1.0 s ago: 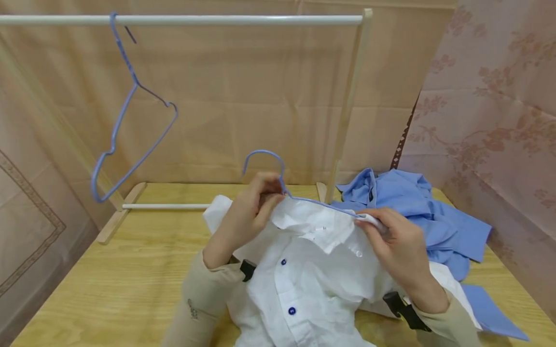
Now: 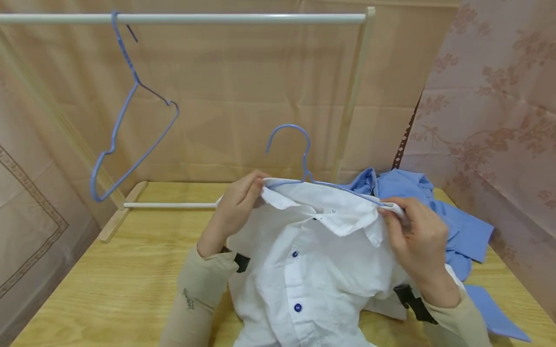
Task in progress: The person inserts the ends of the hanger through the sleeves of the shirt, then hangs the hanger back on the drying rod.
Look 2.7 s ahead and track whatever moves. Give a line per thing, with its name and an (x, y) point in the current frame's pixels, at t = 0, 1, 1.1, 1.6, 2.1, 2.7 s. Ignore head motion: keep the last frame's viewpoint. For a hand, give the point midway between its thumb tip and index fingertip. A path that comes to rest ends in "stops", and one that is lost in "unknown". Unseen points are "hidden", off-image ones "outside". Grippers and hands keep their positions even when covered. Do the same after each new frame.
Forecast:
white button-up shirt: (314, 265) (322, 259) (322, 259) (315, 261) (316, 257) (307, 251)
blue wire hanger: (308, 180) (324, 171) (325, 173) (337, 185) (349, 178) (313, 154)
left hand: (268, 181) (251, 180) (251, 181) (257, 183) (256, 187) (231, 169)
right hand: (386, 205) (409, 201) (406, 204) (394, 211) (406, 204) (399, 209)

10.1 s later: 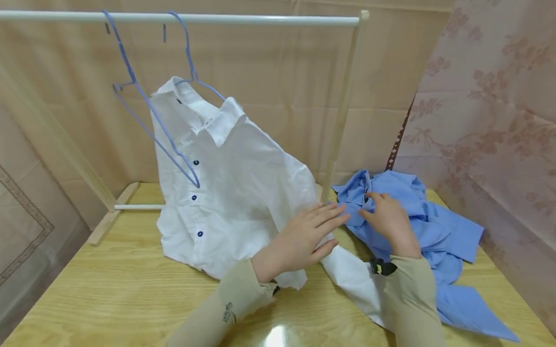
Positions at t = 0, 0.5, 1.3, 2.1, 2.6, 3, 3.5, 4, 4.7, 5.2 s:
light blue button-up shirt: (422, 231) (422, 231) (414, 232) (412, 224) (405, 222) (401, 225) (398, 234) (391, 248) (381, 250) (390, 252)
left hand: (344, 228) (339, 230) (345, 239) (366, 236) (362, 216) (369, 211) (375, 208) (375, 205) (379, 197) (378, 202)
right hand: (364, 202) (358, 214) (370, 223) (404, 200) (426, 190) (427, 190) (407, 199) (402, 209) (399, 198) (414, 191)

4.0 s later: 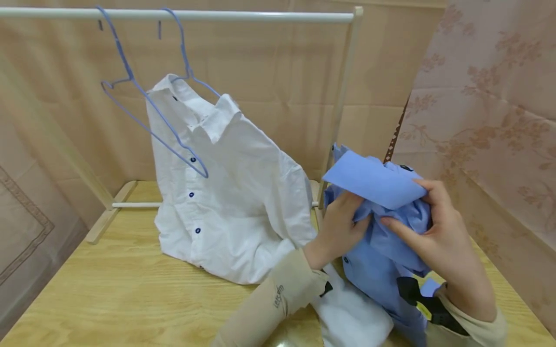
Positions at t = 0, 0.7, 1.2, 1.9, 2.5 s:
left hand: (370, 200) (373, 192) (372, 197) (318, 168) unknown
right hand: (395, 204) (393, 194) (408, 186) (431, 177) unknown

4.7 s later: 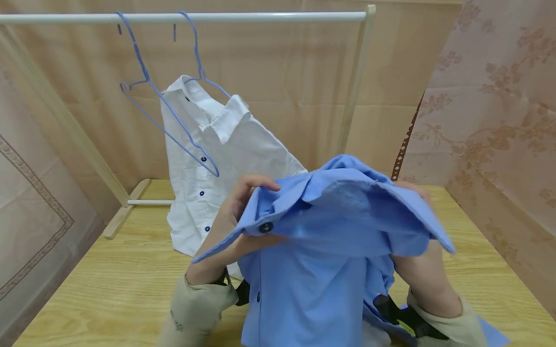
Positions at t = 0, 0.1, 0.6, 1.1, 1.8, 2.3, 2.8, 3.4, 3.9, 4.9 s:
light blue button-up shirt: (317, 255) (316, 255) (322, 259) (317, 261) (310, 265) (305, 271) (306, 274) (305, 279) (306, 279) (305, 274)
left hand: (283, 215) (279, 214) (271, 225) (254, 212) (281, 218) (274, 215) (273, 218) (276, 224) (277, 226) (269, 215)
right hand: (385, 206) (381, 201) (367, 202) (361, 205) (351, 209) (343, 225) (341, 229) (340, 234) (336, 238) (352, 218)

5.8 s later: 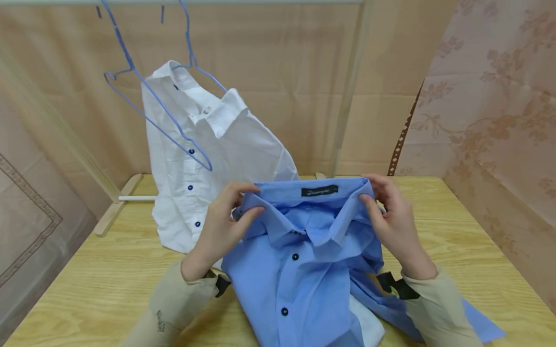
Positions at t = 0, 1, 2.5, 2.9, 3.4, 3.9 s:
left hand: (262, 200) (262, 203) (256, 198) (236, 192) (191, 160) (140, 87)
right hand: (363, 186) (372, 191) (355, 197) (356, 197) (354, 197) (351, 197)

